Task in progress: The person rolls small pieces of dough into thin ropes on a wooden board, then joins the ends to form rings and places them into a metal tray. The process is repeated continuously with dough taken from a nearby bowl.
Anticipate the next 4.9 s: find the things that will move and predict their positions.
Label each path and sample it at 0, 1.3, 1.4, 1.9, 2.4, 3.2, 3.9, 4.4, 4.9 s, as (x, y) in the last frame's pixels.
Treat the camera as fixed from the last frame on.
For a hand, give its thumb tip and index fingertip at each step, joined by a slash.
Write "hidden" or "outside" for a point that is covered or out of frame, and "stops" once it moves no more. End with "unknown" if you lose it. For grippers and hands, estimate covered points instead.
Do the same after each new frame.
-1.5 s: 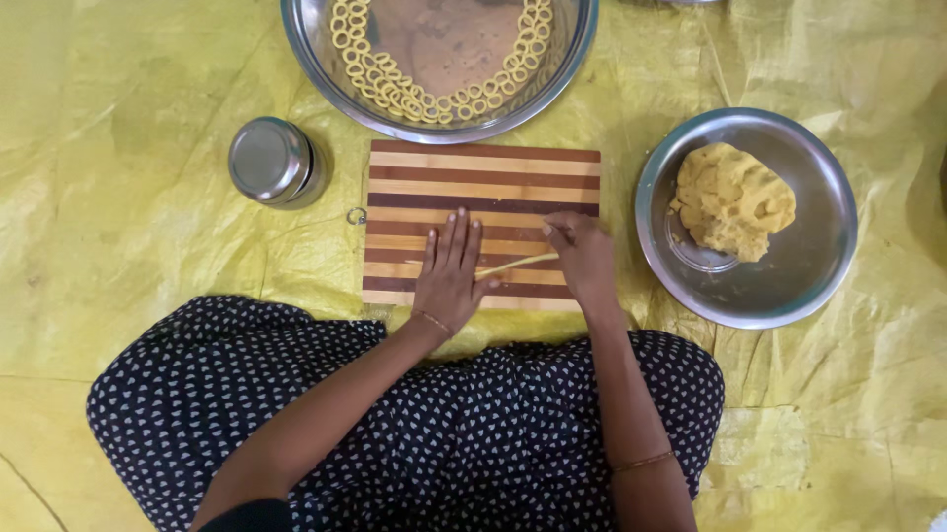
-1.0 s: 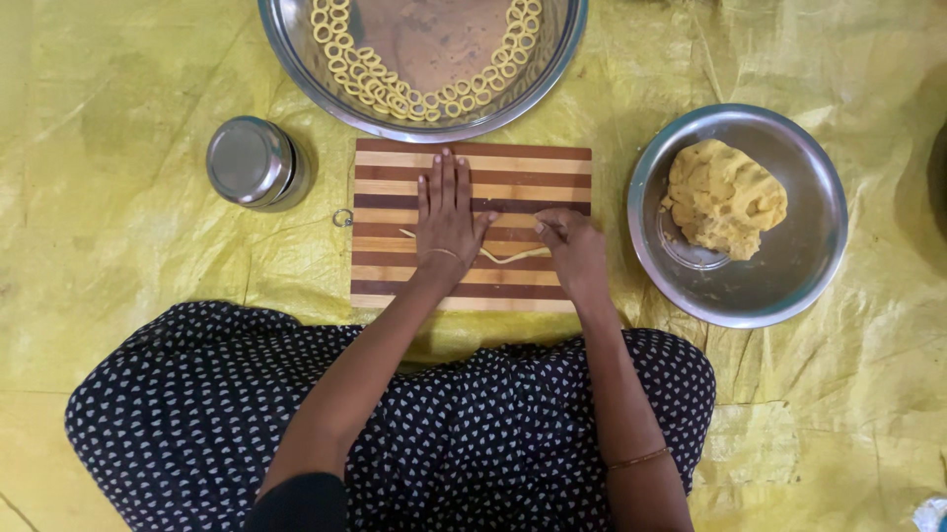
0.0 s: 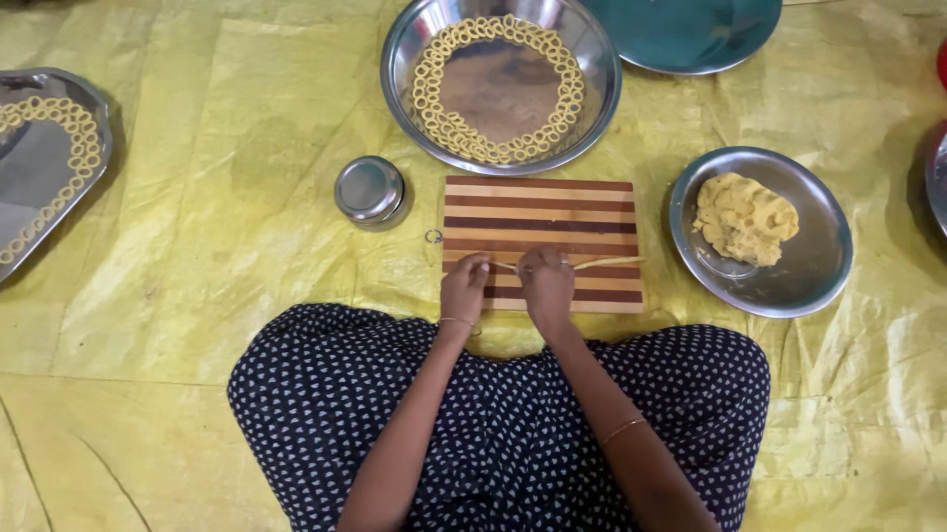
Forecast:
thin dough rope: (562, 266) (576, 262) (576, 262) (584, 261) (580, 263) stops
small dough ring: hidden (497, 266) (497, 267) (506, 266) (492, 253) stops
left hand: (485, 265)/(486, 258) (499, 272)/(499, 267) (502, 272)/(501, 268) (507, 274)/(508, 264) (491, 252)/(497, 251) (484, 249)/(488, 242) (474, 238)/(488, 234) (482, 245)/(487, 235) (483, 248)/(488, 238)

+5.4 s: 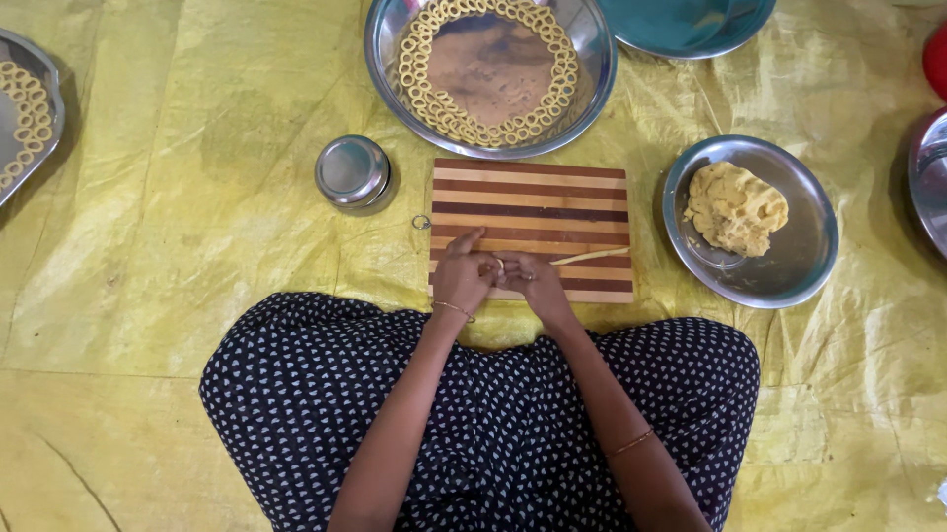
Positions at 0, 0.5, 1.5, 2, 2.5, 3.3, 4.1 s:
thin dough rope: (577, 257) (577, 257) (577, 257) (577, 257) (577, 257) (577, 257) (534, 265)
small dough ring: (497, 266) (492, 270) (450, 89) (445, 98) (444, 104) (431, 90) (431, 90)
left hand: (495, 273)/(498, 269) (466, 239)/(463, 234) (456, 202)/(461, 197) (455, 201)/(463, 198) (454, 202)/(462, 200) (478, 230)/(482, 223) (494, 262)/(489, 256)
right hand: (501, 280)/(494, 259) (499, 276)/(490, 261) (457, 90)/(448, 73) (458, 99)/(442, 95) (455, 98)/(448, 97) (479, 133)/(472, 117) (554, 266)/(551, 259)

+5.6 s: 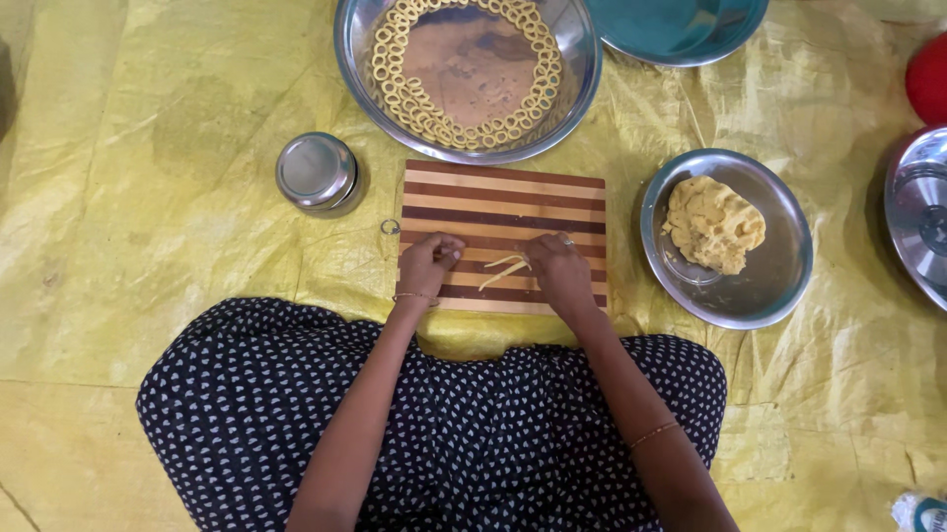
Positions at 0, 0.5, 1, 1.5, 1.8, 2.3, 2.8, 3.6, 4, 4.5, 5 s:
thin dough rope: (512, 266) (501, 272) (501, 275) (508, 275) (508, 274) (509, 273) (540, 279) (535, 281) (534, 281) (532, 286) (546, 290)
left hand: (459, 255)/(460, 247) (458, 252)/(461, 246) (460, 255)/(461, 249) (485, 288)/(484, 281) (489, 281)/(486, 274) (478, 270)/(485, 268) (459, 231)/(463, 225) (448, 216)/(451, 210) stops
right hand: (529, 259)/(519, 247) (505, 262)/(503, 259) (507, 271)/(492, 267) (517, 278)/(517, 270) (527, 273)/(529, 267) (534, 269)/(531, 267) (480, 271)/(499, 235) (515, 274)/(516, 269) (520, 269)/(516, 270) (521, 266)/(517, 265) (473, 247)/(489, 208)

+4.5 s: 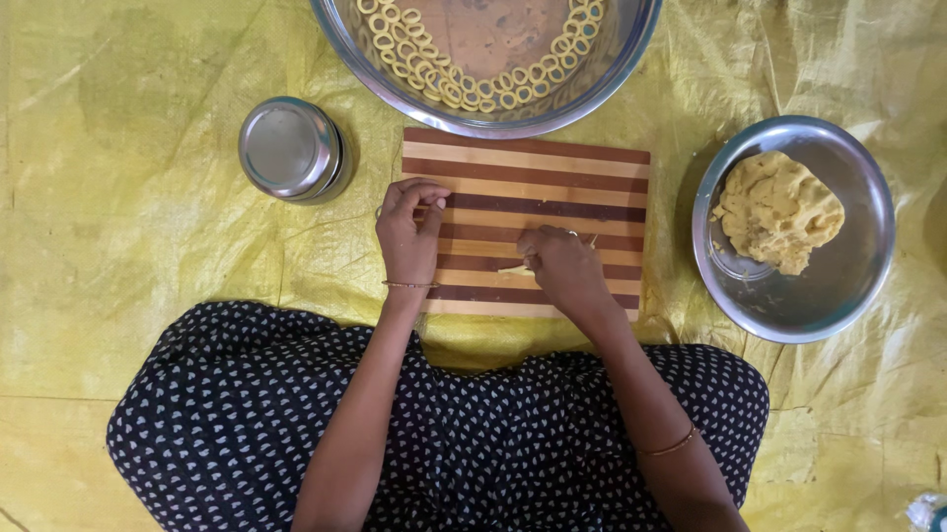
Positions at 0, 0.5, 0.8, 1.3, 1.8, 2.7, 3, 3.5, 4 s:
thin dough rope: (540, 269) (557, 277) (556, 292) (569, 272) (564, 263) (549, 268) (549, 268) (556, 251) (568, 222)
left hand: (439, 202)/(445, 194) (442, 202)/(446, 192) (443, 198)/(447, 188) (444, 200)/(448, 188) (446, 197)/(449, 189) (469, 220)/(423, 176) (476, 234)/(425, 184) (475, 221)/(441, 175) (474, 227)/(441, 181)
right hand: (530, 256)/(525, 253) (471, 231)/(492, 180) (469, 260)/(494, 209) (489, 207)/(525, 159) (481, 200)/(517, 155) (594, 172)/(636, 144) (596, 183)/(634, 155) (523, 217)/(559, 174) (533, 154)/(572, 118)

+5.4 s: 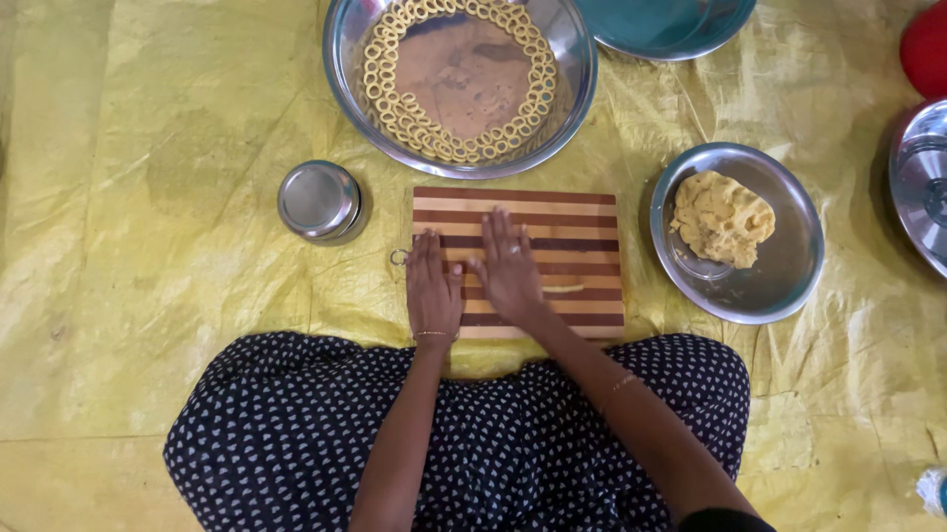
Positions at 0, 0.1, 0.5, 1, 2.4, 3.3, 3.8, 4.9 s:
thin dough rope: (530, 290) (529, 301) (530, 291) (543, 250) (536, 256) (525, 306) (530, 300) (531, 291)
right hand: (467, 255)/(487, 215) (462, 287)/(475, 244) (467, 263)/(487, 222) (501, 192)/(523, 160) (477, 212)/(500, 175) (532, 271)/(550, 247) (579, 299)/(578, 293) (456, 281)/(463, 238)

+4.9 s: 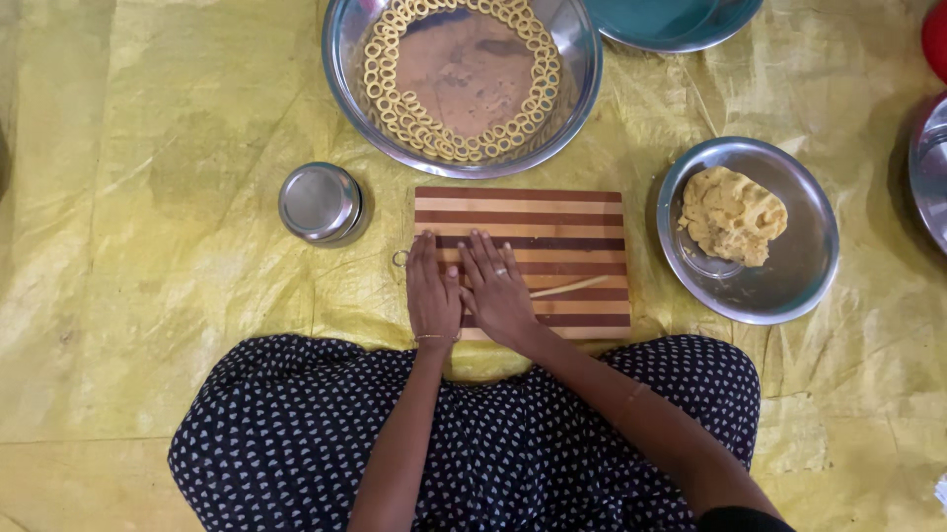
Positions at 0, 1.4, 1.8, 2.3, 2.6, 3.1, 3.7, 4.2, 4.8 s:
thin dough rope: (534, 294) (541, 294) (537, 275) (531, 270) (543, 299) (557, 315) (555, 290) (555, 290) (564, 294)
left hand: (453, 262)/(430, 233) (454, 259)/(431, 230) (453, 261)/(430, 227) (453, 259)/(429, 228) (452, 257)/(426, 224) (477, 272)/(466, 248) (497, 290)/(507, 285) (497, 286)/(502, 278) (520, 283)/(520, 277)
right hand: (457, 286)/(464, 242) (466, 277)/(477, 234) (459, 233)/(476, 193) (456, 227)/(472, 187) (470, 271)/(493, 227) (524, 320)/(525, 311) (536, 294)/(537, 287) (533, 288)/(533, 278) (534, 291)/(537, 276)

